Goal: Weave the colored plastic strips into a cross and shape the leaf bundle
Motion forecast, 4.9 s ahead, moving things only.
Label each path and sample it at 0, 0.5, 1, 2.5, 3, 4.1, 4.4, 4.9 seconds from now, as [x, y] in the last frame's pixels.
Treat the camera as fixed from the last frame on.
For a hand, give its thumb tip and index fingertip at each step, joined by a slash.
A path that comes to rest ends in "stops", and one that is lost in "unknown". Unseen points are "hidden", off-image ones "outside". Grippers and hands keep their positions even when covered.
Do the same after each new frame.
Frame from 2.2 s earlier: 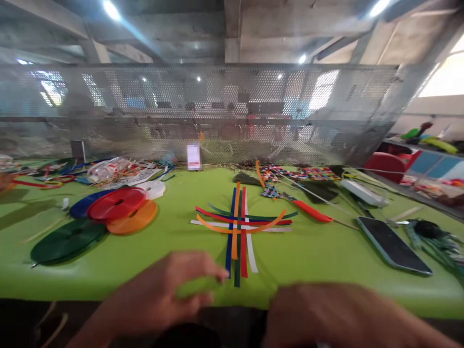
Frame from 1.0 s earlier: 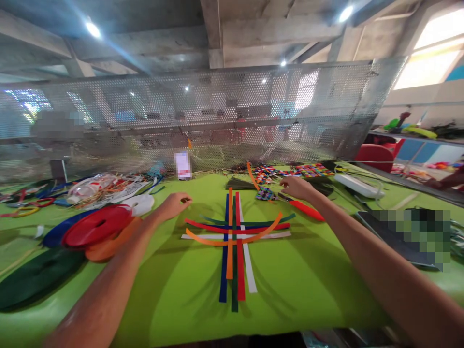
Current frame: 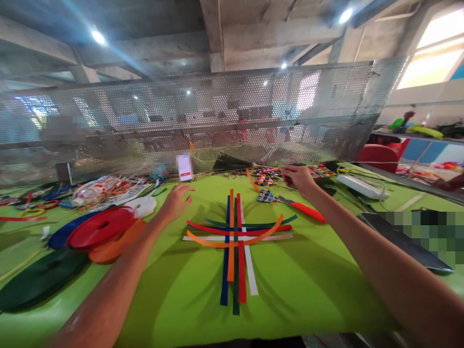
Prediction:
dark green palm leaf bundle with stem: [229, 163] [194, 164] [191, 179] [203, 175] [205, 182] [233, 186] [232, 185] [228, 192]
left hand: [192, 195]/[196, 191] [195, 186]/[197, 166] [193, 186]/[194, 165] [188, 195]/[183, 173] [194, 189]/[191, 185] [222, 194]/[216, 188] [221, 193]/[214, 189] [229, 191]/[227, 189]
right hand: [276, 167]/[278, 173] [257, 178]/[254, 178] [240, 202]/[235, 206] [260, 179]/[259, 179] [261, 180]/[260, 181] [245, 184]/[246, 189] [246, 182]/[249, 189] [238, 196]/[232, 187]

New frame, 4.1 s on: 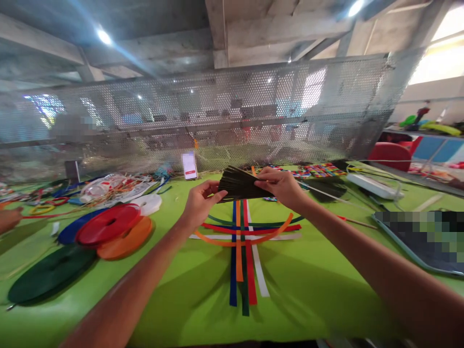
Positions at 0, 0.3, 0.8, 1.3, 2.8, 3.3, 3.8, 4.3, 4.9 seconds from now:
dark green palm leaf bundle with stem: [241, 184] [240, 182] [237, 189] [252, 180] [250, 198] [252, 197] [253, 189] [253, 185] [244, 183]
left hand: [230, 192]/[223, 185] [229, 190]/[221, 186] [237, 189]/[235, 186] [247, 184]/[247, 184] [250, 203]/[248, 202] [252, 205]/[250, 202] [256, 205]/[253, 209] [255, 203]/[253, 206] [244, 183]/[247, 190]
right hand: [253, 182]/[254, 186] [254, 179]/[256, 186] [246, 193]/[240, 184] [260, 182]/[257, 186] [257, 201]/[261, 207] [259, 199]/[255, 205] [262, 201]/[257, 210] [263, 201]/[256, 207] [266, 204]/[256, 203]

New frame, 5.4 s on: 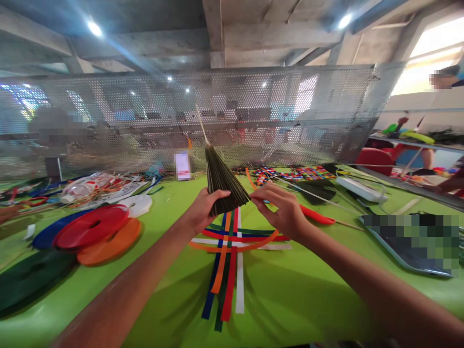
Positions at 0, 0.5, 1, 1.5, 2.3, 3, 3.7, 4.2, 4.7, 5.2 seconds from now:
left hand: [231, 192]/[232, 189] [239, 189]/[234, 191] [239, 196]/[235, 193] [239, 189]/[236, 196] [247, 198]/[239, 202] [242, 192]/[231, 198] [243, 193]/[234, 200] [246, 196]/[236, 201] [251, 199]/[238, 203] [249, 199]/[240, 202]
right hand: [256, 199]/[250, 201] [251, 207]/[248, 202] [252, 205]/[251, 202] [247, 210]/[247, 206] [245, 217]/[245, 206] [251, 210]/[244, 214] [254, 211]/[247, 217] [255, 214]/[250, 219] [256, 216]/[255, 221] [261, 211]/[259, 215]

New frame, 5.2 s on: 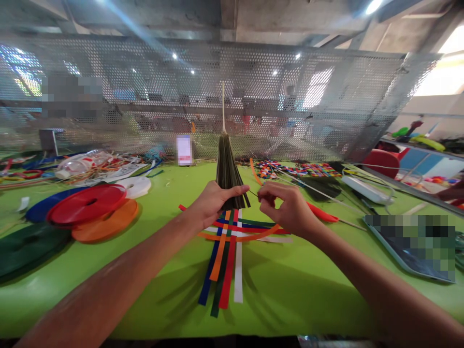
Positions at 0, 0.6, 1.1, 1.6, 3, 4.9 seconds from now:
dark green palm leaf bundle with stem: [228, 172] [229, 172] [235, 174] [234, 174] [242, 182] [238, 181]
left hand: [254, 188]/[243, 191] [256, 189]/[243, 192] [262, 198]/[246, 197] [257, 197]/[243, 196] [254, 208]/[236, 207] [252, 205]/[237, 205]
right hand: [264, 202]/[263, 206] [261, 197]/[259, 200] [258, 200]/[260, 204] [279, 175]/[277, 181] [259, 162]/[256, 163] [251, 159]/[256, 165]

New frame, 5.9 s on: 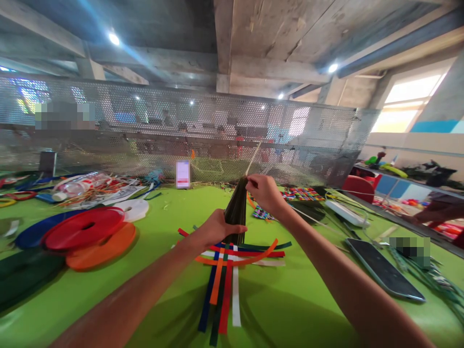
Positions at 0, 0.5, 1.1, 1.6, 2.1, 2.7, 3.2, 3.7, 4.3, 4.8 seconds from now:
dark green palm leaf bundle with stem: [237, 206] [236, 206] [239, 208] [239, 209] [237, 209] [224, 231] [221, 235] [213, 240] [209, 243] [204, 247]
left hand: [251, 230]/[238, 230] [250, 231]/[238, 230] [251, 234]/[241, 230] [248, 235]/[237, 231] [243, 233]/[232, 231] [238, 191]/[234, 199] [238, 194]/[235, 204] [236, 199]/[234, 214] [237, 208]/[233, 216] [237, 218]/[231, 226]
right hand: [249, 185]/[254, 189] [249, 183]/[250, 189] [253, 185]/[259, 190] [258, 186]/[262, 192] [257, 187]/[261, 192] [238, 187]/[236, 195] [237, 189]/[238, 196] [237, 193]/[242, 197] [240, 201]/[240, 205] [239, 209]/[244, 215]

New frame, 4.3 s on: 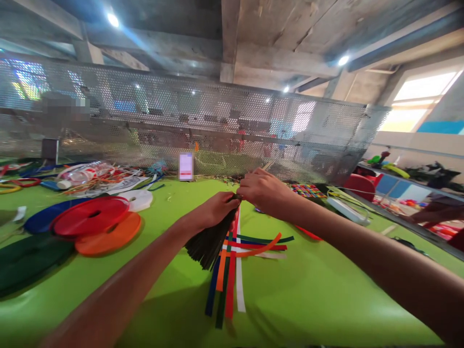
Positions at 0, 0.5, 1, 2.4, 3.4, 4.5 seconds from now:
dark green palm leaf bundle with stem: [214, 234] [209, 238] [217, 233] [227, 196] [194, 251] [180, 293]
left hand: [242, 201]/[238, 209] [242, 211]/[235, 219] [242, 193]/[239, 207] [239, 192]/[233, 197] [236, 203]/[228, 200] [260, 272]/[246, 269]
right hand: [245, 194]/[245, 199] [243, 203]/[248, 209] [249, 196]/[241, 195] [240, 186]/[236, 190] [246, 203]/[260, 212] outside

